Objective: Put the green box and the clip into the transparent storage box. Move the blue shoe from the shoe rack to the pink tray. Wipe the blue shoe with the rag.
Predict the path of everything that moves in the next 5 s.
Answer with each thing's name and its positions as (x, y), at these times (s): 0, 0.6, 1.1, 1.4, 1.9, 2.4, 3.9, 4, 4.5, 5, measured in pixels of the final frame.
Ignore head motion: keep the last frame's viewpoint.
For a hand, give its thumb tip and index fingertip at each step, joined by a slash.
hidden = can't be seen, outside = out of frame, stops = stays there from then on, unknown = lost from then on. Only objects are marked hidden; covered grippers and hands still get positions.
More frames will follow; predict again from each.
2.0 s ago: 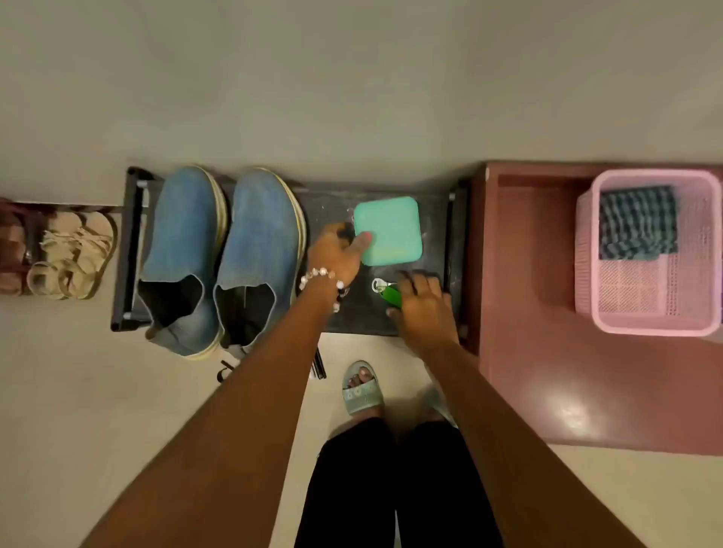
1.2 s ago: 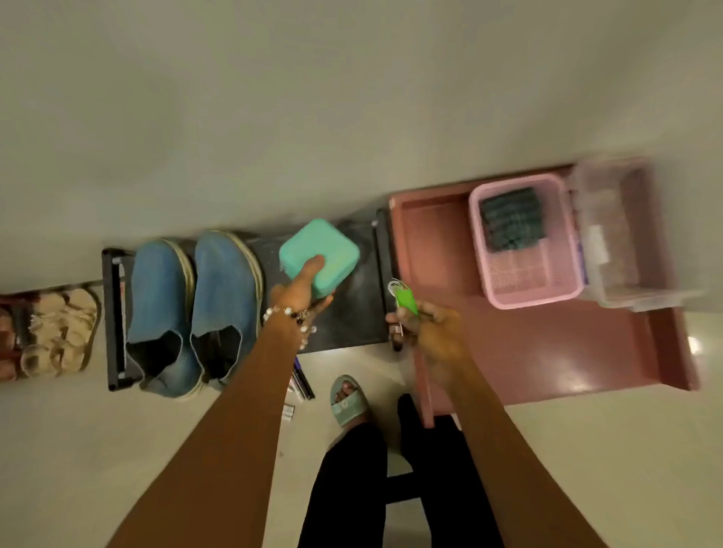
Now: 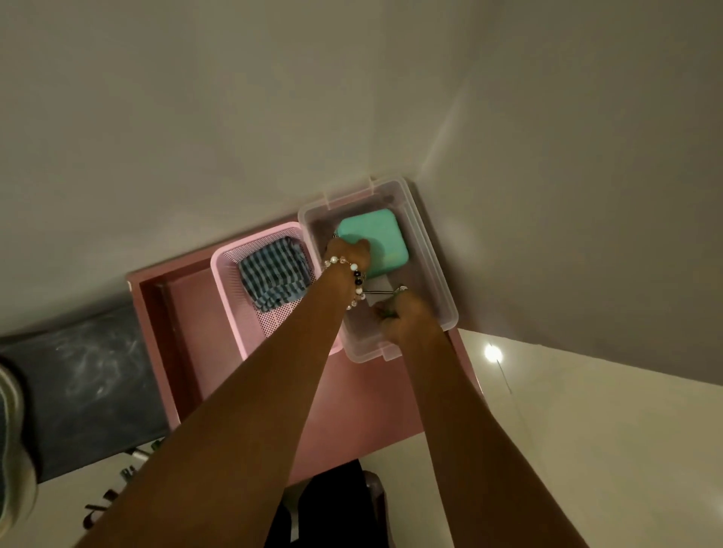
green clip with metal ring: (399, 290) (380, 303) stops
blue slip-on shoe: (11, 446) (11, 446) (11, 446) (11, 446) outside outside outside stops
blue checked rag: (275, 273) (275, 273) (275, 273) (275, 273) (275, 273) (275, 273) (275, 273) (268, 271) (235, 327) outside
left hand: (360, 241)/(345, 245) (261, 338)/(256, 315) outside outside outside outside (177, 387)/(179, 380) (186, 374)/(190, 365) (164, 401)/(154, 384) outside
right hand: (392, 302)/(381, 296) (369, 374)/(369, 357) (29, 533)/(36, 518) outside outside outside/(99, 546) (265, 330)/(255, 291) (268, 319)/(257, 277) (242, 363)/(240, 334) outside

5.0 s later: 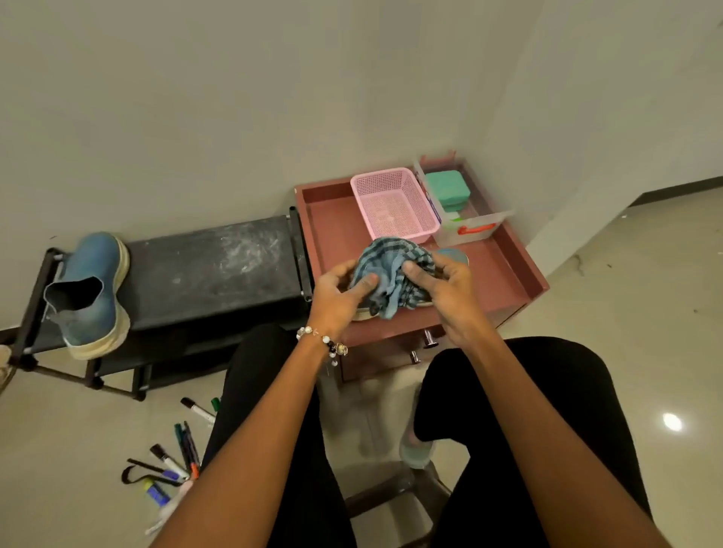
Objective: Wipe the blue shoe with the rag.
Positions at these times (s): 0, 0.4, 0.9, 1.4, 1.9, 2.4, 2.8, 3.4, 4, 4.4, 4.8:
blue slip-on shoe: (450, 259) (450, 259) (450, 259) (450, 259) (450, 259) (450, 259) (450, 259) (401, 277) stops
blue checked rag: (392, 275) (399, 280) (436, 276) (415, 281) (413, 272) (447, 276) (483, 277) (441, 305) (378, 294) (376, 295) (383, 293)
left hand: (377, 276)/(372, 263) (369, 259)/(373, 244) (427, 317)/(417, 259) (401, 269)/(403, 250) (404, 283)/(407, 268) (416, 285)/(423, 282) (391, 264)/(395, 258) (361, 282)/(350, 267) (359, 274)/(344, 274) (360, 273)/(345, 271) (361, 273)/(349, 267)
right hand: (404, 266)/(401, 258) (419, 264)/(414, 270) (440, 262)/(429, 262) (433, 272)/(425, 272) (417, 302)/(441, 253) (489, 253)/(483, 249) (490, 259)/(488, 254) (438, 275)/(450, 278) (378, 306)/(377, 303) (382, 314)/(381, 312) (392, 312)/(393, 308)

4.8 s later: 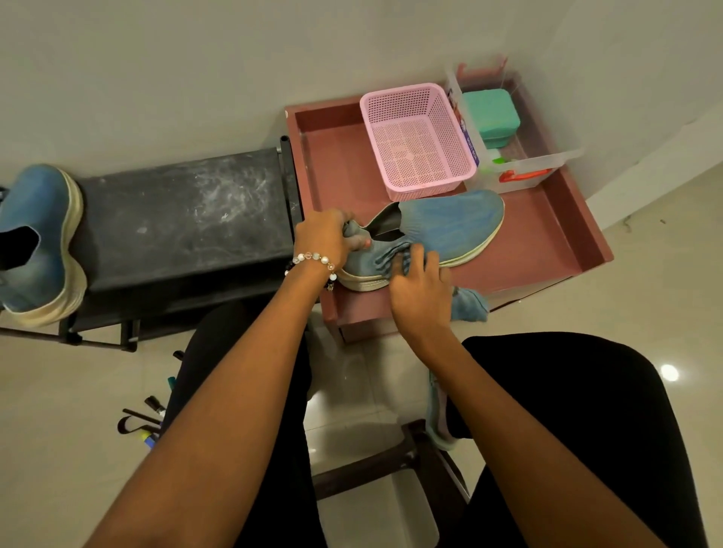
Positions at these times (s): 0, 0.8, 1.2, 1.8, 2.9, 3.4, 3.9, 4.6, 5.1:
blue checked rag: (395, 258) (399, 248) (398, 257) (370, 268) (373, 256) (370, 257) (373, 259) (378, 272) (384, 266)
left hand: (369, 234)/(354, 224) (354, 256)/(356, 199) (348, 264)/(362, 209) (355, 254)/(361, 208) (348, 262)/(364, 207) (343, 261)/(364, 209) (351, 279)/(364, 210) (354, 279)/(361, 208) (347, 279)/(361, 209)
right hand: (406, 285)/(407, 279) (405, 275)/(407, 246) (403, 288)/(406, 262) (376, 286)/(377, 266) (373, 275)/(373, 271) (371, 271)/(373, 268) (375, 273)/(378, 267) (389, 272)/(386, 267) (392, 266)/(391, 263)

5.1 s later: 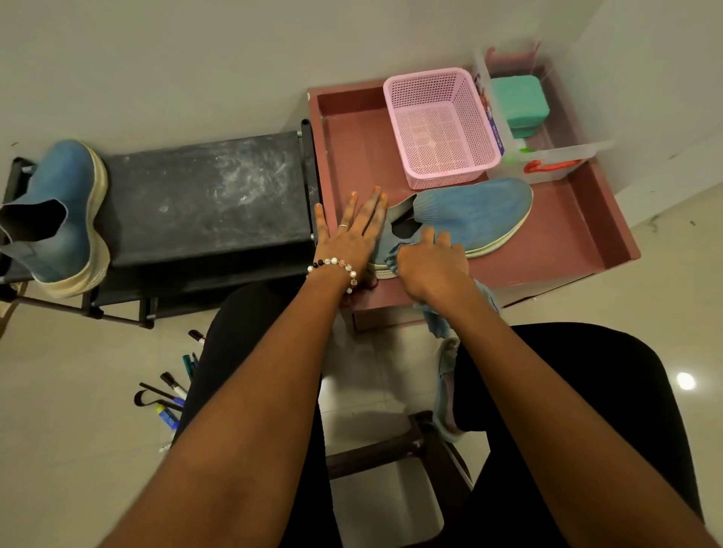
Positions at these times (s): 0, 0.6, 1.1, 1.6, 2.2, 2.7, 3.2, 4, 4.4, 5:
blue checked rag: (401, 253) (407, 244) (445, 252) (418, 252) (417, 254) (420, 259) (412, 255) (446, 252) (512, 277) (443, 254)
left hand: (363, 266)/(380, 195) (369, 274)/(379, 193) (361, 252)/(382, 190) (382, 270)/(393, 233) (378, 276)/(393, 230) (406, 302)/(390, 231) (394, 285)/(393, 231) (380, 286)/(393, 230) (401, 311)/(393, 230) (390, 307)/(393, 230)
right hand: (409, 253)/(408, 251) (413, 251)/(415, 251) (453, 242)/(453, 231) (429, 256)/(420, 244) (428, 259)/(424, 253) (429, 263)/(416, 248) (419, 264)/(416, 251) (447, 260)/(445, 255) (448, 259)/(447, 253) (453, 261)/(450, 254)

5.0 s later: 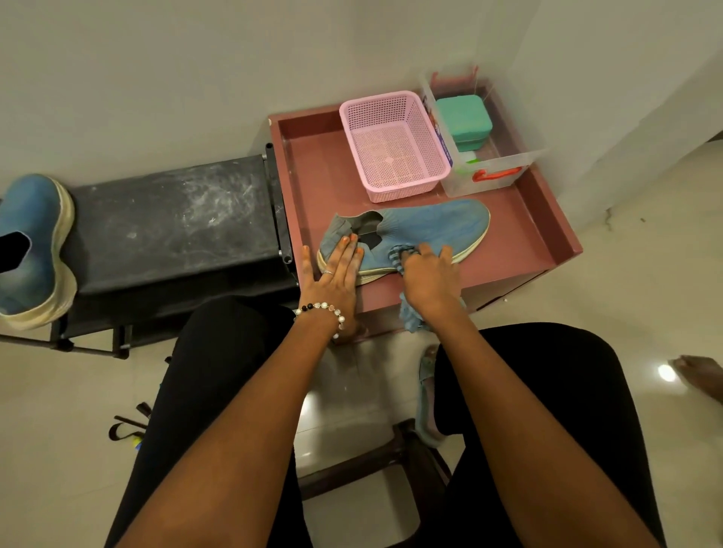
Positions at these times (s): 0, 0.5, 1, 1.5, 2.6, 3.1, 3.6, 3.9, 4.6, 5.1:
blue checked rag: (402, 260) (394, 254) (393, 255) (382, 257) (406, 259) (412, 257) (402, 257) (393, 284) (382, 258) (404, 283)
left hand: (358, 314)/(353, 240) (357, 316)/(352, 241) (356, 325)/(352, 243) (338, 297)/(352, 241) (349, 313)/(351, 242) (351, 315)/(352, 241) (351, 312)/(352, 240) (346, 304)/(353, 239) (351, 294)/(353, 241) (353, 307)/(353, 241)
right hand: (411, 266)/(409, 260) (406, 266)/(398, 251) (407, 266)/(398, 248) (387, 266)/(387, 257) (423, 265)/(418, 254) (431, 263)/(424, 252) (421, 259)/(416, 249) (397, 266)/(390, 250) (394, 260)/(387, 244) (408, 265)/(400, 250)

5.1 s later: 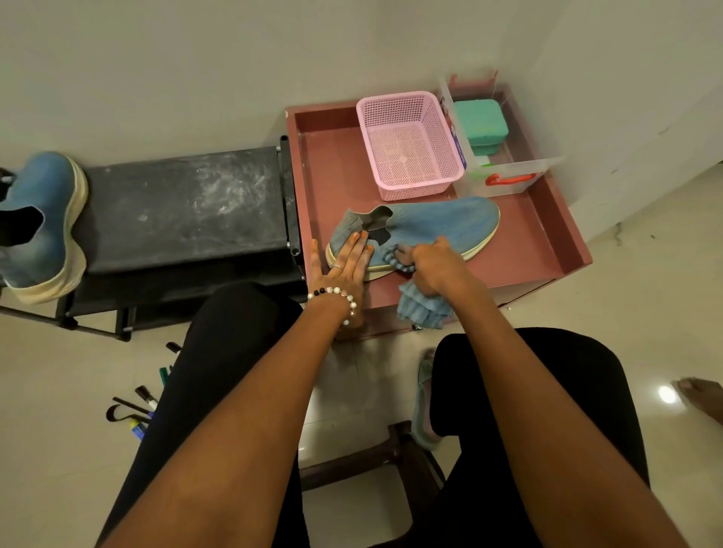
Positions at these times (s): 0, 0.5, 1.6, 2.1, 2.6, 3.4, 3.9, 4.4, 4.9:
blue checked rag: (411, 282) (410, 282) (427, 249) (415, 251) (400, 287) (433, 248) (433, 250) (436, 253) (435, 255)
left hand: (358, 303)/(363, 237) (354, 302)/(363, 239) (357, 306)/(364, 239) (356, 298)/(363, 238) (364, 286)/(366, 236) (351, 307)/(362, 238) (353, 299)/(363, 237) (353, 313)/(362, 238) (359, 303)/(362, 237)
right hand: (417, 264)/(408, 249) (414, 263)/(406, 244) (433, 258)/(432, 248) (427, 258)/(425, 248) (409, 264)/(404, 249) (433, 257)/(434, 254) (432, 256)/(432, 252) (438, 260)/(439, 259) (449, 260)/(448, 255)

